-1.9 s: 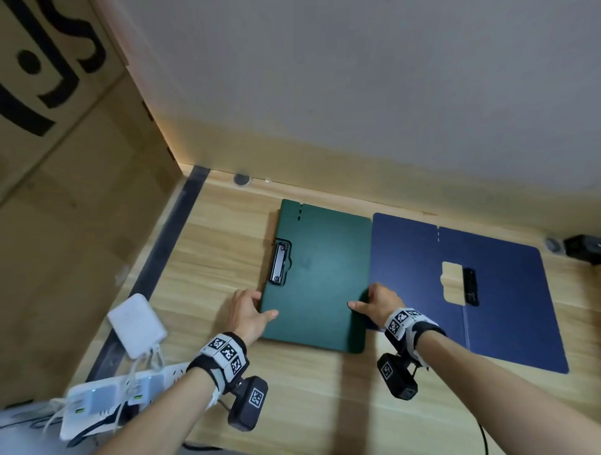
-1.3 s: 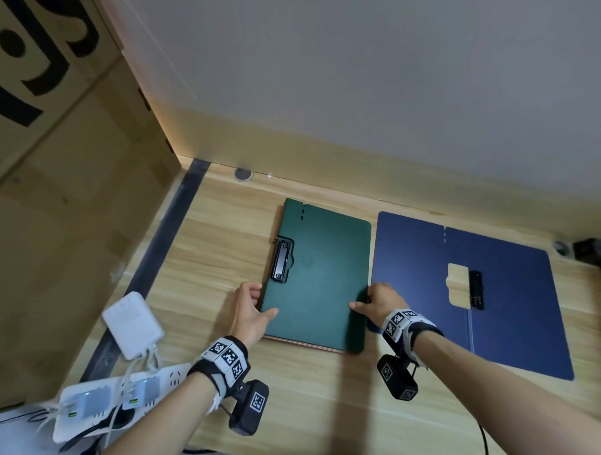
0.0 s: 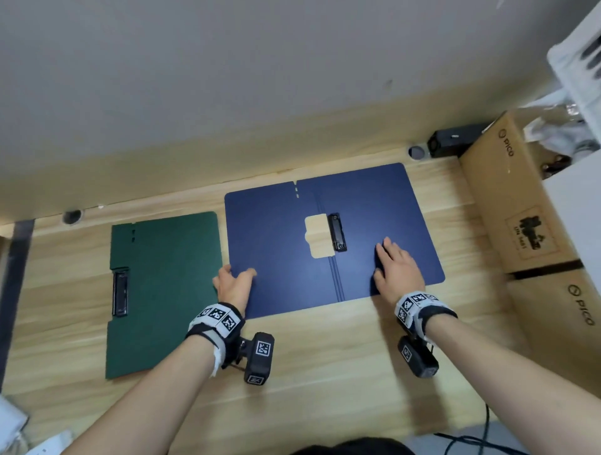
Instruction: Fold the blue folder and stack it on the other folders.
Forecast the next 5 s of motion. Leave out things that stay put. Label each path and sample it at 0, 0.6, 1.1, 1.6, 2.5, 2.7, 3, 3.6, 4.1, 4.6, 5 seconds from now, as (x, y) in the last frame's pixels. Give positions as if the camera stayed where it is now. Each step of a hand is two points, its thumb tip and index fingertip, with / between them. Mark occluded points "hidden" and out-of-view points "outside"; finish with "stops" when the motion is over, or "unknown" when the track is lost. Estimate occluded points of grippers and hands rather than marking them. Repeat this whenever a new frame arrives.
blue folder: (332, 236) (352, 263) (291, 283) (303, 285) (318, 275) (299, 273) (251, 260) (143, 299) (147, 297) (174, 300) (199, 293)
stack of assorted folders: hidden hidden hidden hidden hidden hidden hidden hidden hidden (189, 298) (212, 285)
left hand: (252, 272)/(231, 267) (257, 297)/(252, 296) (197, 296)/(192, 291) (271, 280)/(274, 279) (276, 297)/(278, 298) (262, 295)/(256, 288) (210, 287)/(207, 279) (113, 335)/(109, 323) (117, 303)/(103, 286) (145, 280)/(146, 282) (168, 287)/(158, 264)
right hand: (380, 270)/(381, 246) (398, 283)/(402, 256) (332, 305)/(336, 280) (344, 286)/(347, 280) (363, 288)/(368, 278) (347, 286)/(355, 280) (301, 275)/(312, 266) (214, 301)/(230, 293) (209, 295)/(225, 274) (219, 294)/(243, 284) (246, 261)/(263, 244)

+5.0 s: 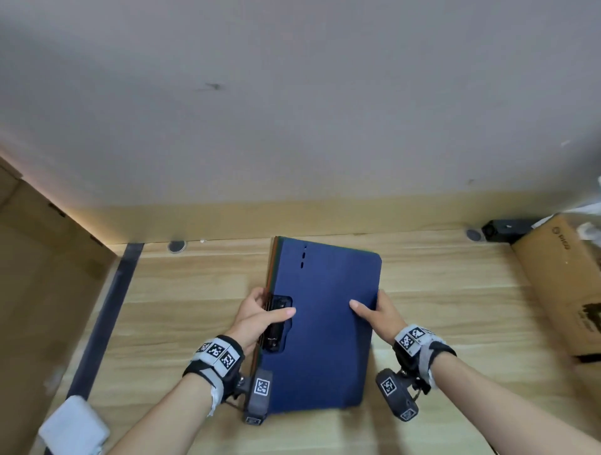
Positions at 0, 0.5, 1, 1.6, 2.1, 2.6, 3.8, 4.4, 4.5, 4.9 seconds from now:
blue folder: (321, 324) (375, 290) (387, 293) (386, 291) (384, 292) (372, 291) (370, 278) (361, 281) (353, 277) (253, 293)
stack of assorted folders: (318, 321) (377, 265) (388, 267) (386, 264) (382, 267) (373, 263) (368, 253) (360, 255) (353, 247) (252, 295)
left hand: (296, 314)/(273, 295) (339, 303)/(324, 273) (360, 254)/(332, 224) (330, 233)/(335, 227) (327, 238)/(334, 241) (340, 238)/(328, 212) (336, 282)/(310, 232) (321, 297)/(311, 282) (310, 296)/(300, 275) (210, 300)/(207, 288)
right hand: (349, 304)/(358, 292) (412, 284)/(420, 277) (415, 282)/(419, 275) (453, 233)/(432, 233) (448, 240)/(443, 227) (441, 234)/(427, 224) (409, 285)/(406, 271) (407, 285)/(404, 273) (399, 283)/(396, 270) (299, 283)/(297, 279)

